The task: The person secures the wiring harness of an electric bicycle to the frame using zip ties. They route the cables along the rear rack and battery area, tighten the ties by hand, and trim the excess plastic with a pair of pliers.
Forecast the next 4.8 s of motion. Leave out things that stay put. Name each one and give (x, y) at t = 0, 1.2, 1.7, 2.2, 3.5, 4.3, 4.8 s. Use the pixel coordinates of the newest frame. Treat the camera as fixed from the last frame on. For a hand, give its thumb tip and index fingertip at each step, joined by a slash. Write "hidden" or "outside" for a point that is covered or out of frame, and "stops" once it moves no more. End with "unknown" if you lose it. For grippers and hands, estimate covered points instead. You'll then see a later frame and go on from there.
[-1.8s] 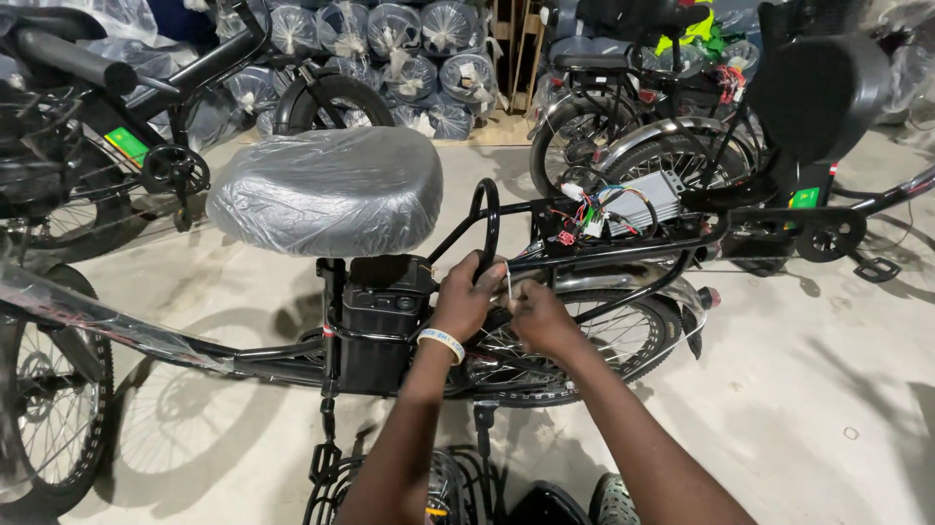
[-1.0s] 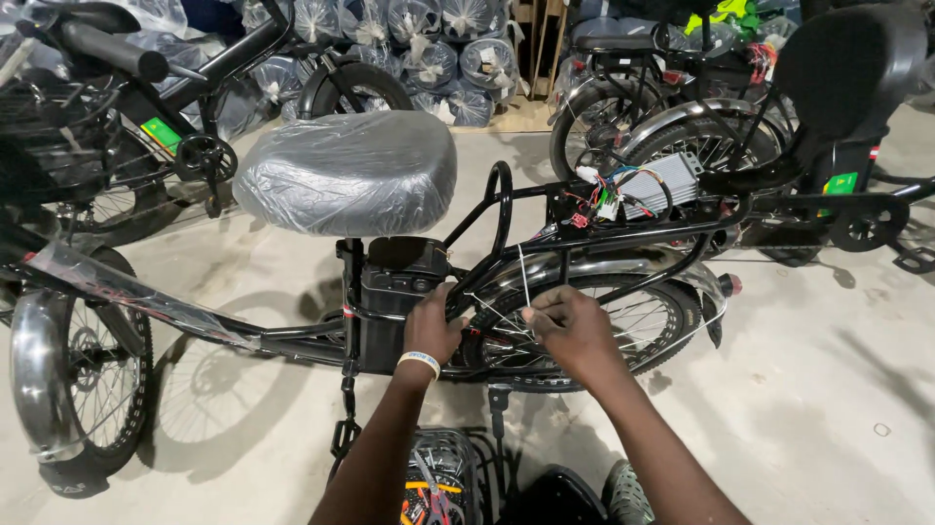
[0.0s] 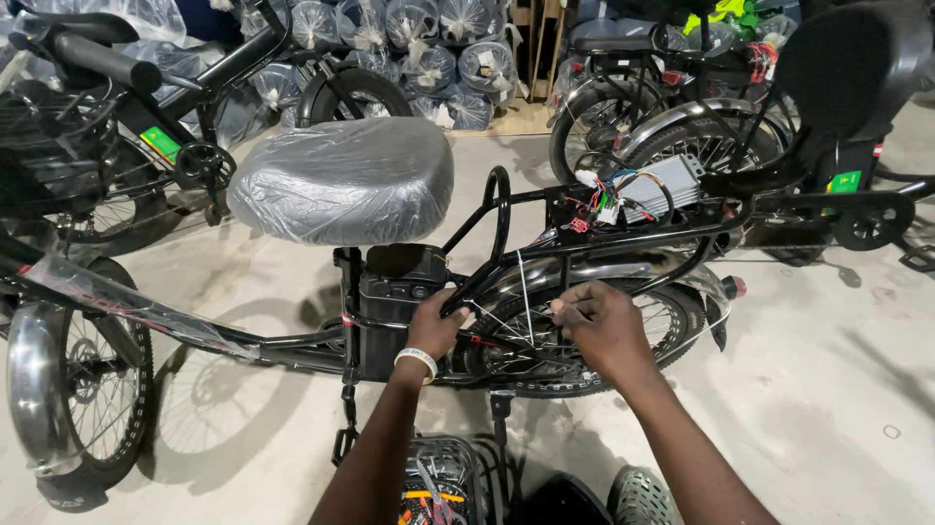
red and grey handled scissors: (435, 500) (435, 500) (435, 500) (435, 500) (420, 390) (419, 362) (418, 364)
left hand: (465, 309)/(461, 290) (462, 305)/(463, 283) (456, 286)/(456, 278) (387, 376)/(390, 370) (414, 323)/(429, 296) (427, 315)/(450, 290) (430, 315)/(449, 290)
right hand: (559, 310)/(558, 305) (567, 295)/(569, 294) (562, 314)/(565, 308) (421, 449)/(428, 449) (429, 399)/(418, 387) (429, 355)/(416, 372) (429, 354)/(417, 371)

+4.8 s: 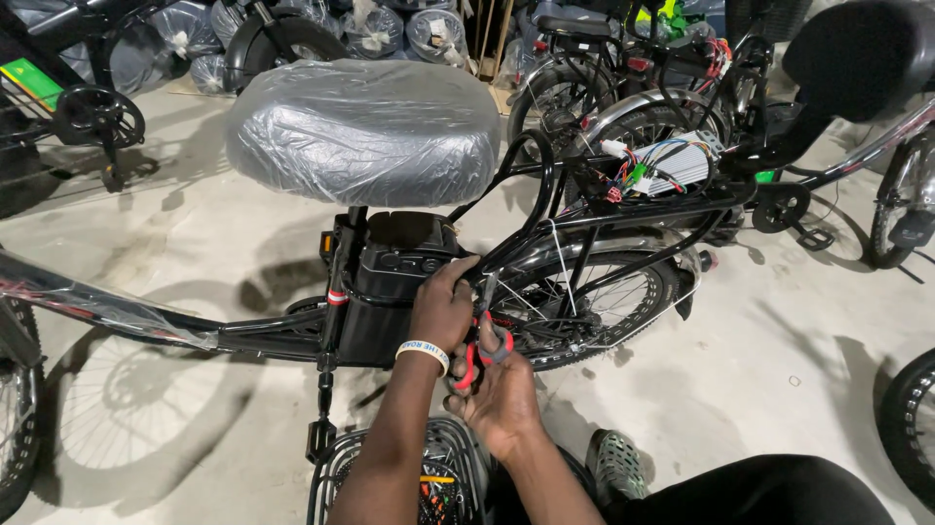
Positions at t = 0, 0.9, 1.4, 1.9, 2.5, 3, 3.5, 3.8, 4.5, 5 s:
red and grey handled scissors: (481, 335) (487, 336) (484, 332) (485, 333) (521, 328) (552, 292) (546, 294) (544, 286) (526, 333) (526, 320)
left hand: (461, 285)/(479, 258) (473, 291)/(480, 254) (478, 291)/(479, 253) (477, 291)/(479, 252) (479, 287)/(480, 253) (484, 291)/(481, 255) (485, 294)/(482, 256) (485, 292)/(482, 256) (485, 283)/(484, 256) (474, 271)/(504, 280)
right hand: (483, 325)/(466, 345) (486, 320)/(467, 347) (484, 316)/(467, 343) (483, 316)/(465, 346) (517, 322)/(493, 357) (555, 277)/(519, 313) (550, 262)/(522, 298) (558, 258)/(516, 284) (509, 316)/(494, 354) (523, 366)/(548, 365)

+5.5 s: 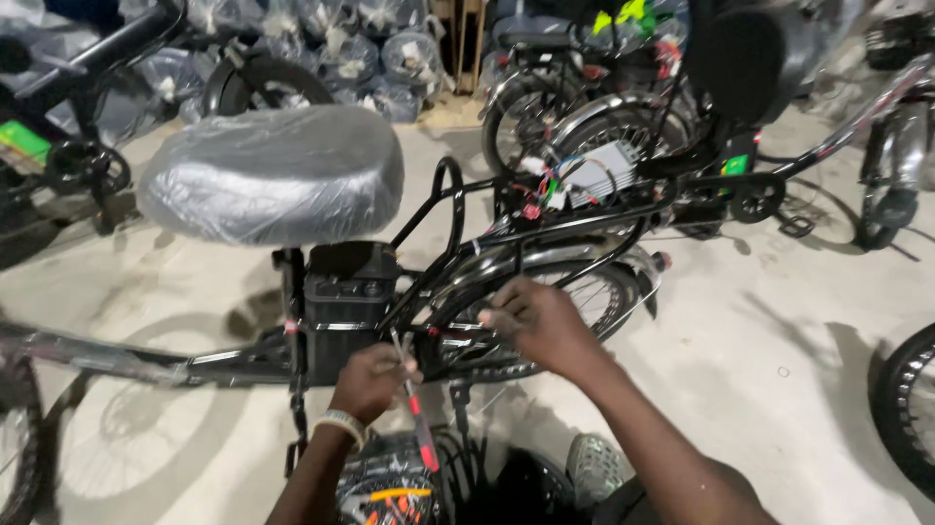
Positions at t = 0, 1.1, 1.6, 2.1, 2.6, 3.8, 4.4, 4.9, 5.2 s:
red and grey handled scissors: (415, 408) (411, 500) stops
left hand: (413, 371)/(411, 371) (448, 312)/(431, 292) (445, 257)/(451, 241) (443, 263)/(451, 240) (433, 266)/(448, 242) (481, 313)/(434, 239) (452, 306)/(442, 240) (461, 309)/(441, 240) (451, 309)/(423, 249)
right hand: (482, 325)/(494, 318) (513, 303)/(518, 291) (572, 253)/(588, 247) (600, 225)/(606, 230) (577, 221)/(571, 241) (558, 227)/(557, 242) (556, 230)/(554, 243) stops

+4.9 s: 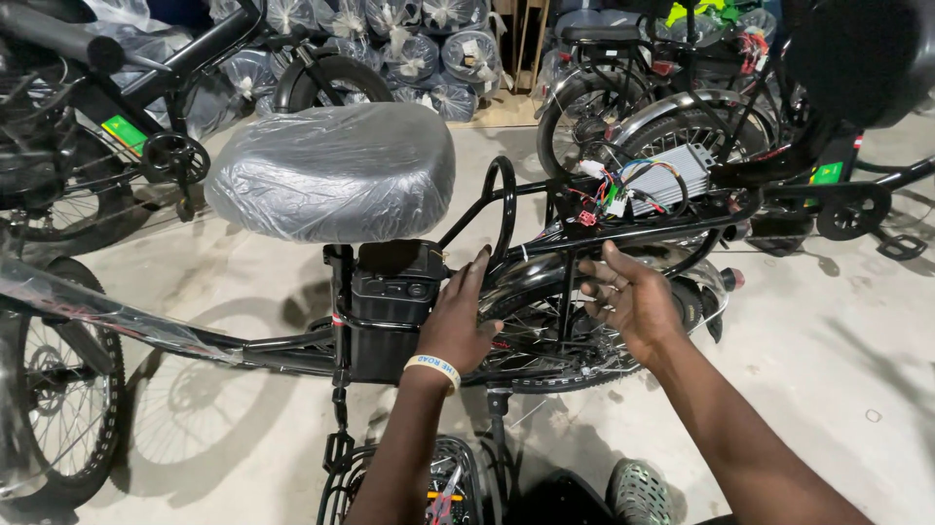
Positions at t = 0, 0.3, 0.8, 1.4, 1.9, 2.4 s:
left hand: (500, 322)/(484, 249) (489, 321)/(465, 256) (373, 316)/(369, 285) (358, 336)/(358, 287) (368, 330)/(361, 293) (362, 315)/(360, 292)
right hand: (605, 244)/(604, 255) (603, 247)/(601, 257) (501, 321)/(509, 303) (483, 310)/(489, 291) (500, 306)/(504, 291) (496, 310)/(498, 297)

